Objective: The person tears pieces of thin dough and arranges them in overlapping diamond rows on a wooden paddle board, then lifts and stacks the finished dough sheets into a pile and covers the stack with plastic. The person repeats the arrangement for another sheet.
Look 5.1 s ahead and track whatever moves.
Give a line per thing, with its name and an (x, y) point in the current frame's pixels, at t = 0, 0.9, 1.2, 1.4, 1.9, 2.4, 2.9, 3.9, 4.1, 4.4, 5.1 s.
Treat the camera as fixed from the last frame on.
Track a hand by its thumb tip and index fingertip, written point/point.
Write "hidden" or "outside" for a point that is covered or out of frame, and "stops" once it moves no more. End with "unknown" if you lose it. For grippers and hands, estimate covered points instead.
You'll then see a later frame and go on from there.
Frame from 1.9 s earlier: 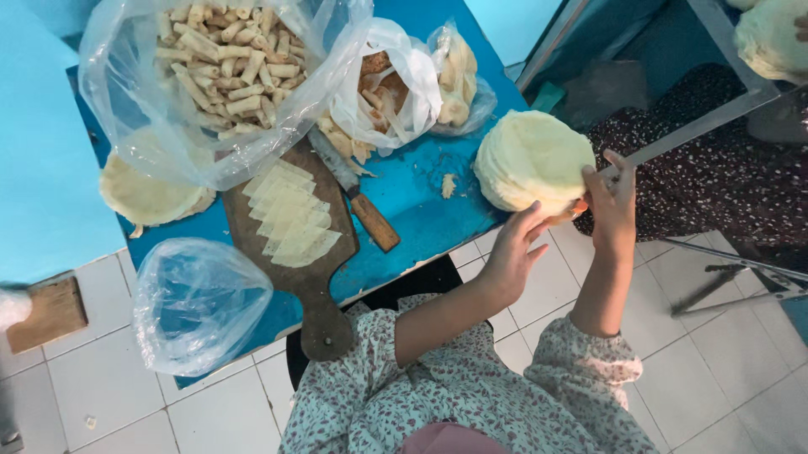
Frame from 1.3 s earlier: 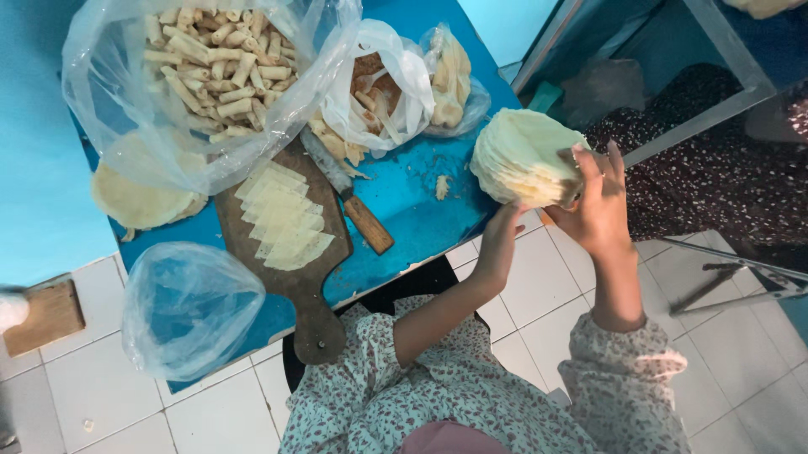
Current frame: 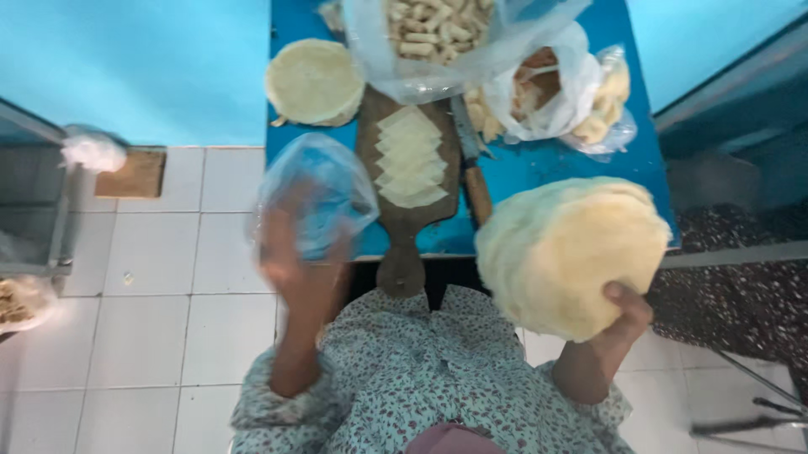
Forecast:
thick stack of round dough sheets: (574, 257) (384, 263) (388, 275) (401, 257) (383, 219) (320, 200) (271, 185) (298, 183) stops
thin stack of round dough sheets: (313, 82) (313, 82) (313, 82) (313, 82) (313, 82) (313, 82) (313, 82) (313, 82) (313, 82) (313, 82) (287, 63)
small clear plastic bag: (317, 193) (304, 215) (306, 231) (327, 206) (341, 230) (294, 197) (254, 198) (288, 208) (299, 215) (300, 228) (301, 210)
left hand: (348, 220)/(313, 188) (283, 307)/(306, 280) (269, 310)/(283, 276) (231, 270)/(215, 255) (366, 322)/(362, 309) (283, 248)/(288, 226) (223, 228)/(219, 203) (260, 278)/(237, 263) (268, 304)/(259, 297) (314, 377)/(308, 361) (339, 276)/(323, 242)
right hand: (612, 281)/(611, 236) (382, 283)/(388, 162) (401, 293)/(387, 228) (420, 271)/(429, 187) (419, 216)/(404, 205) (317, 210)/(332, 161) (330, 257)/(330, 246) (404, 254)/(400, 250) (414, 254)/(409, 243) (382, 208)/(377, 177) (283, 84)/(198, 34)

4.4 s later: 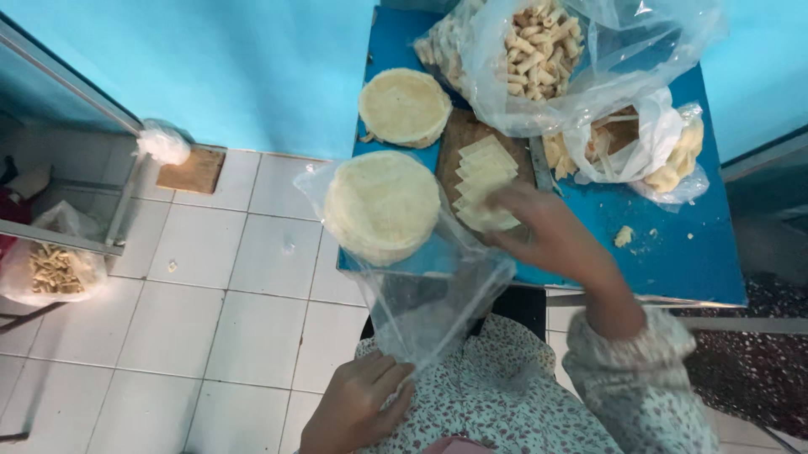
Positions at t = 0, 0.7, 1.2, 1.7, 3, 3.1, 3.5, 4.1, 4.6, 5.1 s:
thin stack of round dough sheets: (404, 107) (396, 96) (376, 86) (388, 183) (384, 150) stops
small clear plastic bag: (404, 246) (397, 229) (401, 231) (412, 246) (392, 174) (392, 166) (381, 150) stops
left hand: (410, 390)/(408, 373) (431, 296)/(422, 262) (356, 301)/(391, 272) (399, 285)/(406, 266) (411, 221)/(395, 158) (412, 212)/(398, 147) (431, 202)/(399, 140) (433, 136)/(412, 106) (409, 121)/(393, 105) (403, 142)/(393, 128)
right hand: (492, 239)/(491, 210) (406, 116)/(352, 69) (416, 104)/(400, 55) (455, 228)/(423, 189) (554, 167)/(556, 142) (579, 171)/(583, 149) (644, 204)/(652, 188) (654, 182)/(660, 161) (621, 135)/(636, 111) (593, 115)/(607, 89)

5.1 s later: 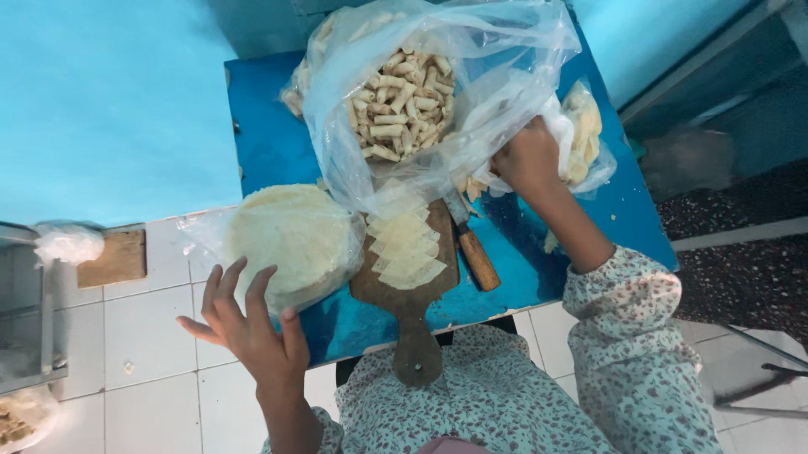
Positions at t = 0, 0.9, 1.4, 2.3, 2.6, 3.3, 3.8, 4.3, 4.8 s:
small white plastic spoon: hidden (510, 173) (510, 173) (525, 144) (544, 143) (540, 152) (514, 218) (451, 265) (465, 247)
small cut dough wrapper: (412, 274) (412, 274) (412, 274) (412, 274) (412, 274) (412, 274) (428, 269) stops
left hand: (283, 301)/(274, 269) (437, 339)/(417, 301) (406, 309)/(396, 291) (408, 288)/(400, 273) (405, 286)/(387, 266) (402, 281)/(386, 272) (409, 279)/(395, 277) (405, 274)/(388, 260) (409, 278)/(405, 270)
right hand: (494, 148)/(499, 119) (716, 381)/outside (521, 178)/(549, 161) (512, 153)/(533, 116) (549, 145)/(565, 110) (553, 147)/(574, 118) (536, 214)/(558, 182) (473, 267)/(480, 248) (490, 258)/(501, 244)

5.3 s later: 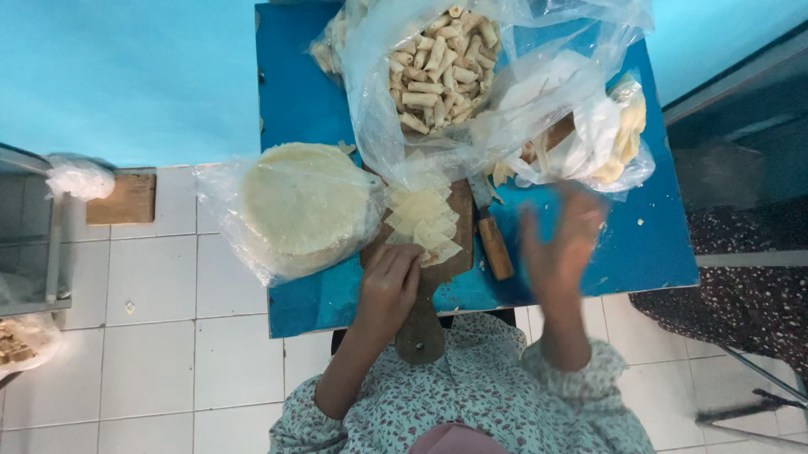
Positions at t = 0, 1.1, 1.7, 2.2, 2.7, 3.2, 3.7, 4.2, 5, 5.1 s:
small cut dough wrapper: (436, 253) (418, 253) (419, 255) (419, 248) (425, 243) (422, 243) (420, 237) (417, 232) (418, 233) (462, 223)
left hand: (416, 262)/(417, 252) (404, 266)/(409, 247) (409, 272)/(412, 250) (405, 255)/(411, 245) (408, 250)/(412, 241) (407, 252)/(414, 240) (409, 245)/(411, 234) (408, 237)/(408, 219) (407, 244)/(404, 227) (407, 245)/(403, 230)
right hand: (524, 207)/(552, 180) (425, 263)/(431, 246) (429, 259)/(430, 238) (431, 251)/(432, 221) (428, 256)/(424, 229) (433, 244)/(427, 211) (429, 238)/(423, 219) (429, 245)/(423, 223) (427, 241)/(448, 202) (461, 235)/(490, 231)

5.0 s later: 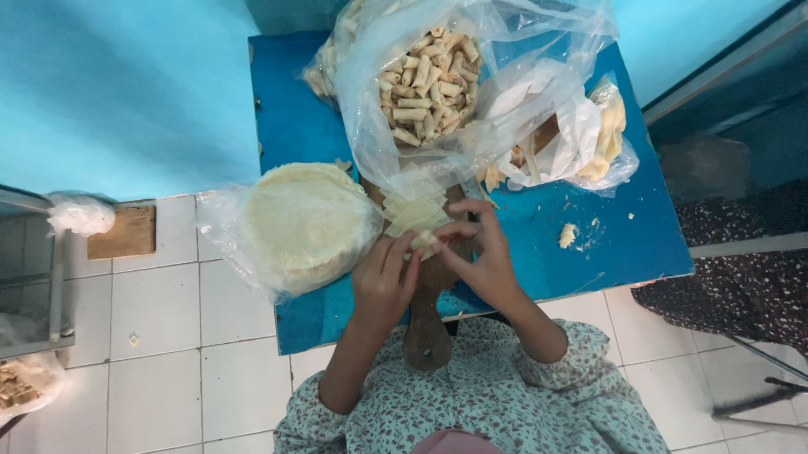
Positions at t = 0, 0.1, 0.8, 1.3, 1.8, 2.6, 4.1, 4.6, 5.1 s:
small white plastic spoon: (530, 161) (530, 161) (530, 161) (546, 135) (548, 144) (473, 250) (539, 155) stops
small cut dough wrapper: (425, 241) (468, 228) hidden hidden hidden hidden hidden hidden hidden
small cut dough wrapper: (417, 223) (417, 223) (433, 230) (439, 251) (433, 255) (435, 261) (438, 251) (427, 248) (427, 254)
left hand: (417, 251)/(413, 234) (416, 252)/(412, 238) (430, 256)/(429, 247) (440, 277)/(438, 261) (421, 275)/(404, 249) (418, 264)/(402, 254) (427, 269)/(429, 256) (421, 268)/(420, 247) (423, 272)/(423, 257)
right hand: (436, 248)/(453, 208) (470, 238)/(498, 231) (533, 173)/(552, 149) (549, 133)/(562, 114) (561, 143)/(576, 129) (501, 248)/(514, 230) (461, 258)/(467, 237) (438, 268)/(448, 250) (445, 275)/(443, 254)

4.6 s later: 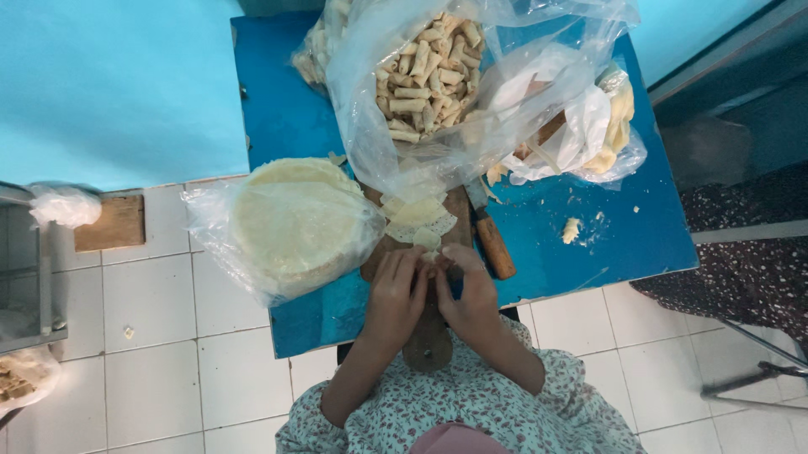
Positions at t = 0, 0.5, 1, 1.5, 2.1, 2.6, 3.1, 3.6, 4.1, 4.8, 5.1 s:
small cut dough wrapper: (428, 250) (429, 257) (432, 258) (432, 258) (434, 252) (433, 246) (431, 240) (425, 232) (428, 234) (547, 269) hidden
left hand: (423, 270)/(422, 250) (425, 275)/(425, 260) (425, 278)/(431, 261) (422, 265)/(425, 257) (428, 270)/(427, 259) (422, 264)/(427, 251) (428, 260)/(427, 249) (417, 254)/(417, 228) (416, 253)/(413, 237) (423, 263)/(429, 241) (428, 257)/(424, 236)
right hand: (439, 270)/(450, 252) (447, 278)/(445, 257) (446, 273)/(449, 250) (445, 259)/(440, 224) (446, 266)/(446, 245) (450, 254)/(449, 237) (446, 248)/(441, 230) (439, 253)/(436, 231) (436, 240)/(448, 206) (539, 260)/(587, 252) (590, 115)/(625, 108)

